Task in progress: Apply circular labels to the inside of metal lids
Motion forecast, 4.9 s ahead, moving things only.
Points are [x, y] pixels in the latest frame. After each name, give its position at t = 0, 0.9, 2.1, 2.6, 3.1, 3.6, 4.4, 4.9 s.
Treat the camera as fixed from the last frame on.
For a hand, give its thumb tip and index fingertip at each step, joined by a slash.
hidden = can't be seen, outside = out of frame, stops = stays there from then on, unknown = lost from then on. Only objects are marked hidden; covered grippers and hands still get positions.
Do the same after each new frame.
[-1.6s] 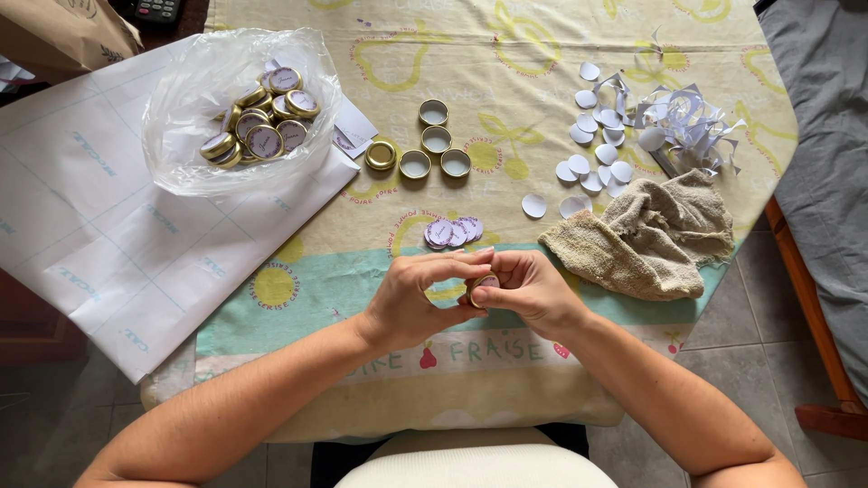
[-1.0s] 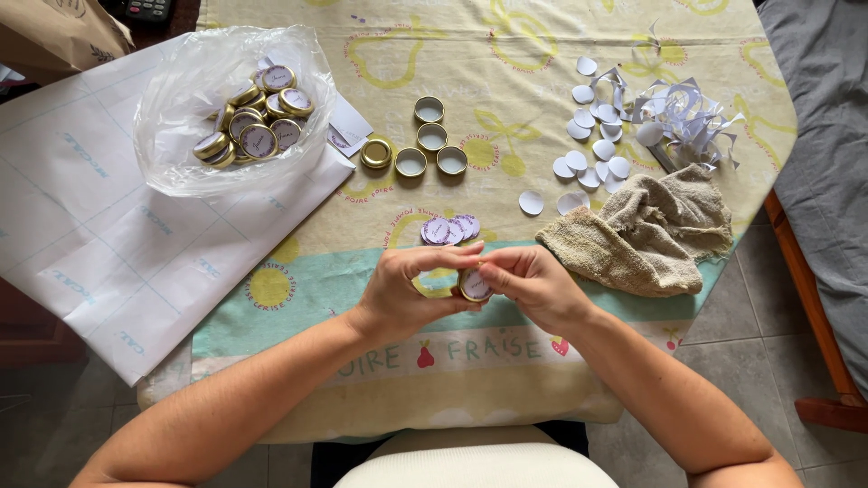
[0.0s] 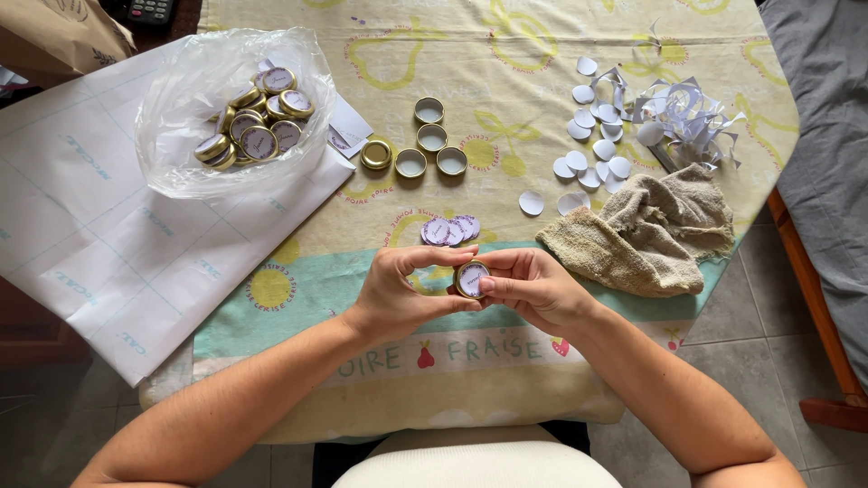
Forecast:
gold metal lid with purple label: [472, 281] [476, 289] [475, 288] [474, 290] [459, 266] [464, 272] [265, 99] [265, 99]
gold metal lid: [410, 164] [410, 164] [410, 164] [410, 164] [410, 164] [410, 164] [414, 154] [577, 220]
beige cloth rag: [644, 233] [644, 233] [644, 233] [644, 233] [644, 233] [644, 233] [644, 233] [684, 207]
left hand: [477, 308]/[473, 256] [479, 310]/[479, 267] [475, 305]/[477, 270] [477, 309]/[477, 270] [478, 283]/[449, 256] [471, 295]/[477, 265] [426, 170]/[417, 145] [569, 196]/[603, 209]
right hand: [484, 283]/[461, 265] [489, 299]/[462, 276] [482, 307]/[464, 280] [488, 283]/[467, 277] [478, 274]/[462, 258] [463, 273]/[452, 262] [548, 191]/[549, 170] [645, 218]/[634, 205]

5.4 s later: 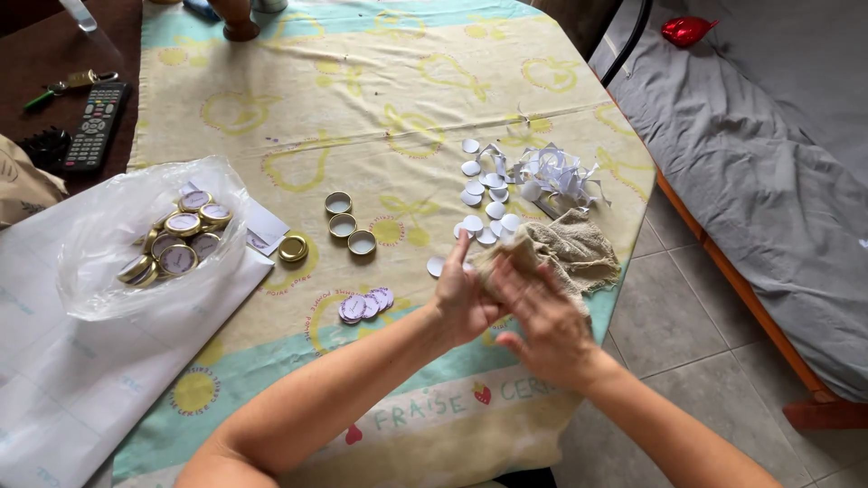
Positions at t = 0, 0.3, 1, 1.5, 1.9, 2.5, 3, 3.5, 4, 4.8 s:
gold metal lid: [476, 277] [470, 277] [390, 385] stops
round purple-printed label: hidden hidden hidden [350, 302] [354, 316] [362, 264] [369, 292] [369, 297] stops
left hand: [462, 229]/[527, 268] [442, 225]/[490, 266] [342, 322]/[336, 290] [357, 315]/[354, 287] [349, 322]/[359, 318] [341, 281]/[355, 262] [360, 309]/[371, 287] [363, 316]/[373, 293] [366, 322]/[371, 298] [367, 325]/[372, 300]
right hand: [495, 342]/[493, 273] [498, 314]/[504, 269] [382, 399]/[380, 381] [373, 289]/[367, 284] [359, 317]/[359, 307] [375, 265]/[382, 252] [372, 289]/[375, 281] [373, 305]/[367, 293] [379, 310]/[369, 298] [380, 315]/[372, 303]

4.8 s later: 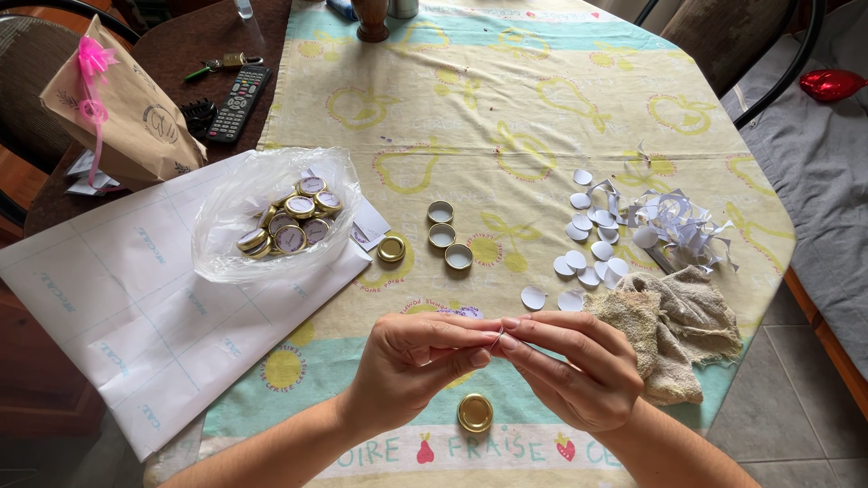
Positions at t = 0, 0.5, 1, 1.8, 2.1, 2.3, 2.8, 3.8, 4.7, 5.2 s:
round purple-printed label: [498, 336] [499, 337] [498, 338] [500, 340] [499, 343] [499, 345] [499, 345] [503, 354] stops
left hand: [487, 360]/[498, 336] [488, 361]/[499, 337] [489, 364]/[501, 341] [488, 364]/[498, 345] [490, 365]/[501, 344] [489, 366]/[498, 347] [486, 372]/[498, 360] [493, 377]/[500, 363] stops
right hand: [506, 354]/[503, 340] [509, 353]/[502, 340] [509, 353]/[503, 342] [509, 358]/[502, 345] [509, 359]/[503, 345] [509, 360]/[502, 347] [509, 368]/[505, 355] [516, 377]/[505, 359] stops

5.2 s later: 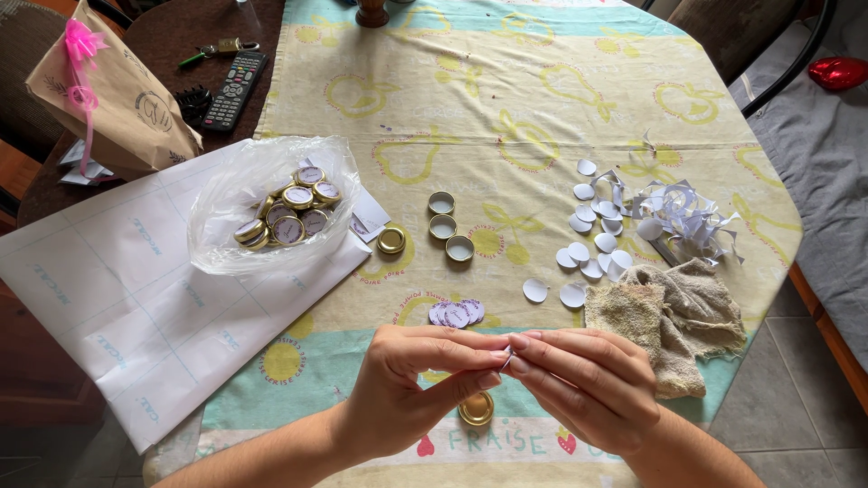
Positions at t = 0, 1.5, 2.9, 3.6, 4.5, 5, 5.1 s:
left hand: [495, 378]/[505, 361] [493, 379]/[502, 368] [485, 364]/[499, 352] stops
right hand: [517, 374]/[511, 360] [519, 376]/[510, 362] [511, 356]/[516, 350] stops

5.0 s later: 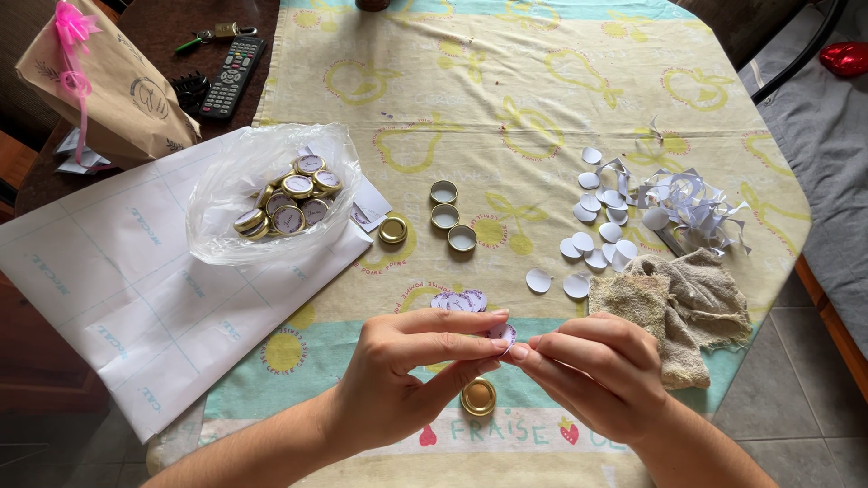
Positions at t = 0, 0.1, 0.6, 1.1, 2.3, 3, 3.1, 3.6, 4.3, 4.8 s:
round purple-printed label: [503, 336] [503, 336] [499, 336] [481, 344] [492, 381] [479, 395] stops
left hand: [487, 359]/[505, 351] [485, 359]/[504, 351] [494, 365]/[503, 346] [481, 329]/[470, 332] [456, 411]/[456, 394] [479, 421]/[459, 397] [478, 419]/[461, 399] [476, 414]/[461, 406] stops
right hand: [522, 355]/[518, 346] [518, 355]/[514, 347] [518, 357]/[519, 352] [492, 360]/[496, 347] [502, 374]/[517, 379] [484, 387]/[498, 391] [484, 387]/[497, 391] [486, 387]/[493, 391] [488, 392]/[492, 393] [506, 407]/[490, 403]

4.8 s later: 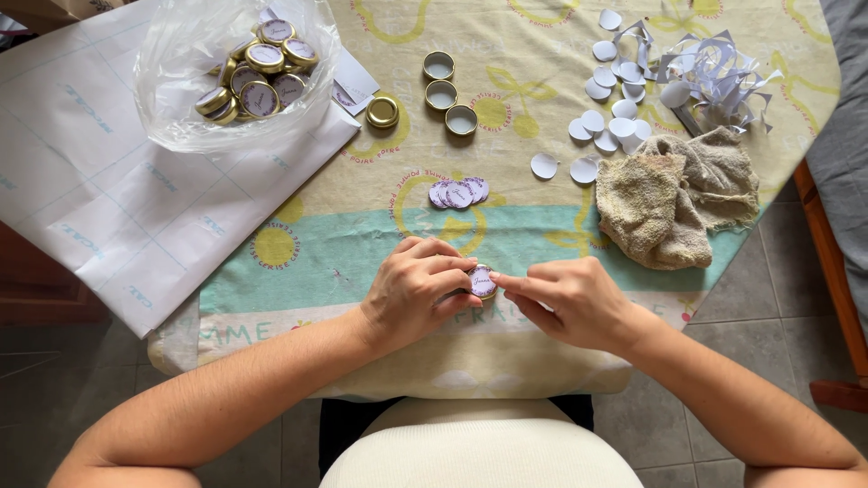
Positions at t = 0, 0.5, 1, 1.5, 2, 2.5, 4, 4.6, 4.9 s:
left hand: [481, 297]/[464, 290] [480, 300]/[461, 274] [478, 302]/[462, 270] [478, 303]/[460, 270] [480, 287]/[471, 253] [476, 282]/[467, 259] [495, 304]/[492, 261] [494, 306]/[490, 268] [493, 306]/[489, 260]
right hand: [512, 288]/[496, 285] [506, 293]/[486, 287] [498, 291]/[482, 291] [505, 293]/[487, 294] [490, 279]/[482, 257] [483, 265]/[473, 257] [476, 285]/[474, 281] [475, 283]/[479, 290] [480, 272]/[473, 285]

